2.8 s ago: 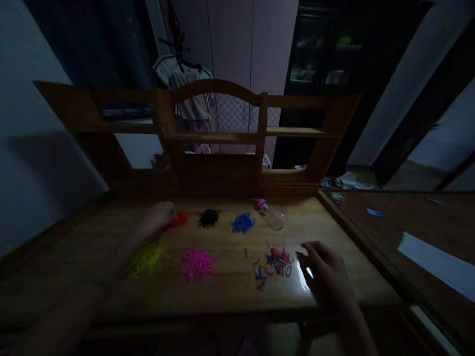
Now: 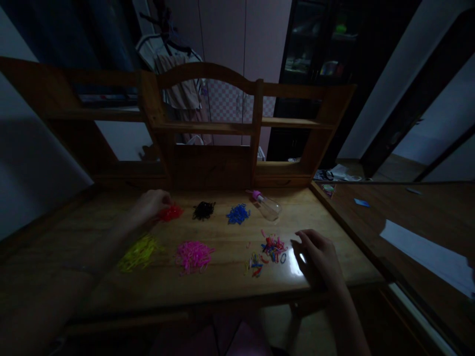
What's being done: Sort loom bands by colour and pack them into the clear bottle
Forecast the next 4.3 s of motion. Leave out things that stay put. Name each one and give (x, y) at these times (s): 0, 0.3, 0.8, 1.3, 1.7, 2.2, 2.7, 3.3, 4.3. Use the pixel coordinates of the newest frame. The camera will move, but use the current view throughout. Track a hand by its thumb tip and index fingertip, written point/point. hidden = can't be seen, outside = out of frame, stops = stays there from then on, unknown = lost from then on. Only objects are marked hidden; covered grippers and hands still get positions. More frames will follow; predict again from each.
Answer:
small clump of red loom bands: (257, 273) (257, 273) (255, 268) (253, 264) (253, 264) (228, 252) (174, 212) hidden hidden
bunch of yellow loom bands: (249, 264) (249, 264) hidden hidden hidden hidden hidden hidden (216, 282)
left hand: (170, 204)/(170, 203) (211, 236)/(209, 238) (258, 273)/(255, 274) (251, 263)/(249, 266) (250, 263)/(250, 266) (223, 250)/(224, 250) (175, 219)/(178, 216) (229, 299)/(238, 295) (220, 297)/(240, 265)
right hand: (301, 234)/(298, 236) (295, 242)/(292, 242) (265, 275)/(262, 271) (268, 272)/(264, 265) (260, 269)/(257, 269) (272, 264)/(271, 265) (273, 264)/(271, 264) (253, 268)/(250, 271) (259, 255)/(257, 256)

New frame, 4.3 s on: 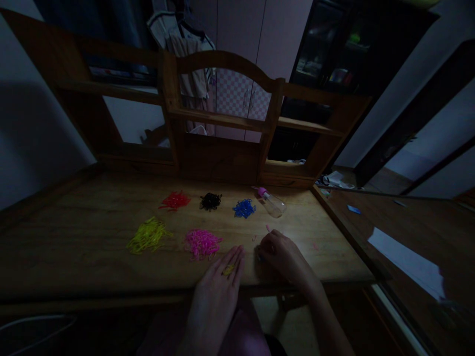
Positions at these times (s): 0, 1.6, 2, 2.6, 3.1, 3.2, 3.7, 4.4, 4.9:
bunch of pink loom bands: hidden hidden hidden (268, 229) (270, 228) (274, 228) (291, 228) (279, 230) (282, 227)
left hand: (231, 284)/(253, 255) (229, 273)/(246, 252) (165, 226)/(173, 214) (210, 231)/(208, 218) (252, 247)/(261, 244) (249, 246)/(257, 244) (247, 244)/(254, 244) stops
right hand: (265, 249)/(264, 249) (286, 237)/(279, 232) (297, 236)/(292, 232) (297, 235)/(293, 232) (275, 230)/(274, 230) (270, 227)/(271, 229) (292, 228)/(293, 229) (286, 236)/(279, 234) (285, 237)/(284, 236)

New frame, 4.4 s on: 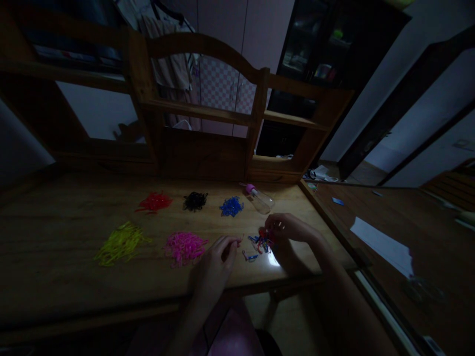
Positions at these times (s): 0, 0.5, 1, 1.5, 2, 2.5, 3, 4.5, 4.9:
bunch of pink loom bands: (267, 226) (270, 223) (273, 222) (270, 226) (272, 223) (198, 232) hidden hidden hidden
right hand: (274, 232)/(268, 231) (274, 233)/(273, 232) (275, 227)/(275, 226) (272, 230)/(270, 231) (276, 229)/(274, 227) (206, 232)/(202, 233) (264, 218)/(261, 217) (273, 240)/(270, 236) (271, 242)/(270, 242)

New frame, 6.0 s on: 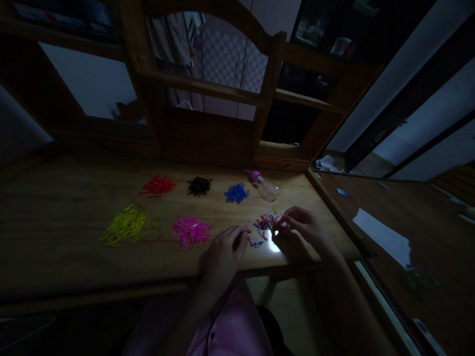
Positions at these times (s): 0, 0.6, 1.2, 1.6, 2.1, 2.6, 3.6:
bunch of pink loom bands: (278, 220) (273, 217) (274, 216) (276, 211) (271, 208) (193, 220) hidden
left hand: (245, 235)/(251, 237) (245, 234)/(251, 237) (245, 234)/(252, 236) (244, 234)/(251, 236) (245, 235)/(251, 236) (241, 237)/(247, 242) (255, 226)/(262, 222)
right hand: (284, 217)/(285, 219) (276, 217)/(272, 216) (278, 217)/(275, 218) (277, 211)/(277, 211) (272, 208)/(271, 208) (201, 226)/(193, 221) (304, 214)/(300, 213)

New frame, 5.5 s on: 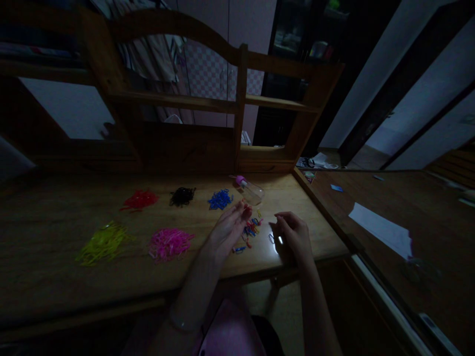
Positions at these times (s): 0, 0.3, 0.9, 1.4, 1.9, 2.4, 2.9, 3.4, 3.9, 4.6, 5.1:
bunch of red loom bands: (246, 208) (240, 208) (150, 188) hidden hidden hidden hidden hidden hidden hidden hidden
blue loom band: (240, 249) (240, 249) (240, 249) (240, 249) (240, 249) (240, 249) (226, 231) (213, 214) hidden hidden hidden
left hand: (244, 206)/(244, 206) (235, 208)/(235, 203) (149, 191)/(149, 183) unknown

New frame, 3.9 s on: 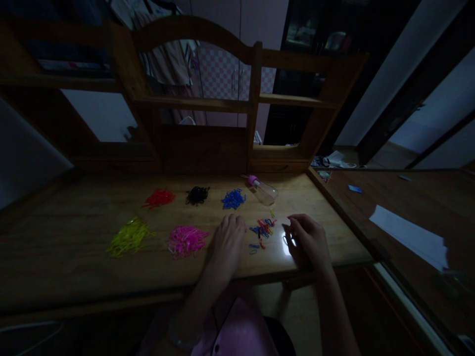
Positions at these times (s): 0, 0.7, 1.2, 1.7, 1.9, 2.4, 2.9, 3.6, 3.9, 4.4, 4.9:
red loom band: (262, 244) (262, 244) (262, 244) (262, 244) (262, 244) (262, 244) (262, 244) (262, 244) (258, 239) (251, 230) (156, 198)
left hand: (242, 230)/(246, 232) (175, 231)/(175, 227) (198, 229)/(199, 227) (255, 224)/(261, 222) (256, 224)/(259, 226) (256, 223)/(261, 222) (254, 238)/(259, 240) (263, 244)/(267, 245) (261, 243)/(272, 239) (245, 229)/(250, 232) (153, 199)/(157, 200)

